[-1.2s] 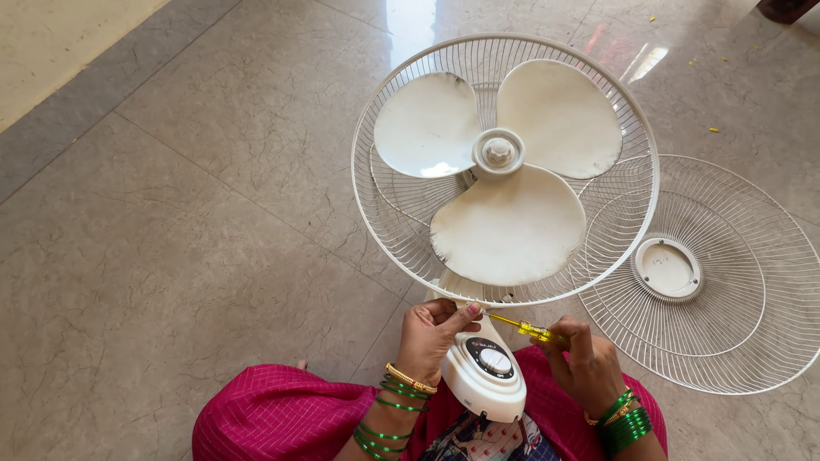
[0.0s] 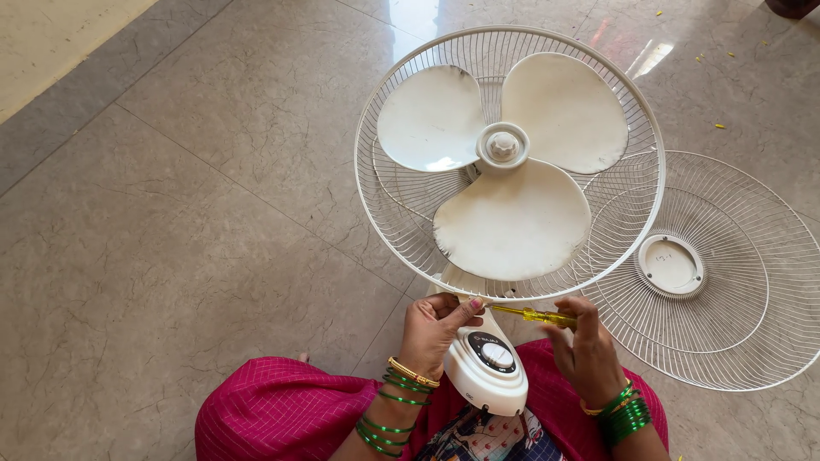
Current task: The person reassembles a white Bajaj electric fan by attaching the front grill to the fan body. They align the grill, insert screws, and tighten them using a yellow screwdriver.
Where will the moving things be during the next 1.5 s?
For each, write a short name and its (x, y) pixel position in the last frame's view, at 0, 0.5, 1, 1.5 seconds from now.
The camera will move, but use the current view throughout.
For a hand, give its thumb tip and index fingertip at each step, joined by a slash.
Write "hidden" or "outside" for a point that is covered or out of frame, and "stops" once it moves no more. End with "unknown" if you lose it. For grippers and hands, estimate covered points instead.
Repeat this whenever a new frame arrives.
right hand: (541, 327)/(562, 307) (547, 323)/(553, 318) (539, 330)/(547, 317) (542, 330)/(564, 312)

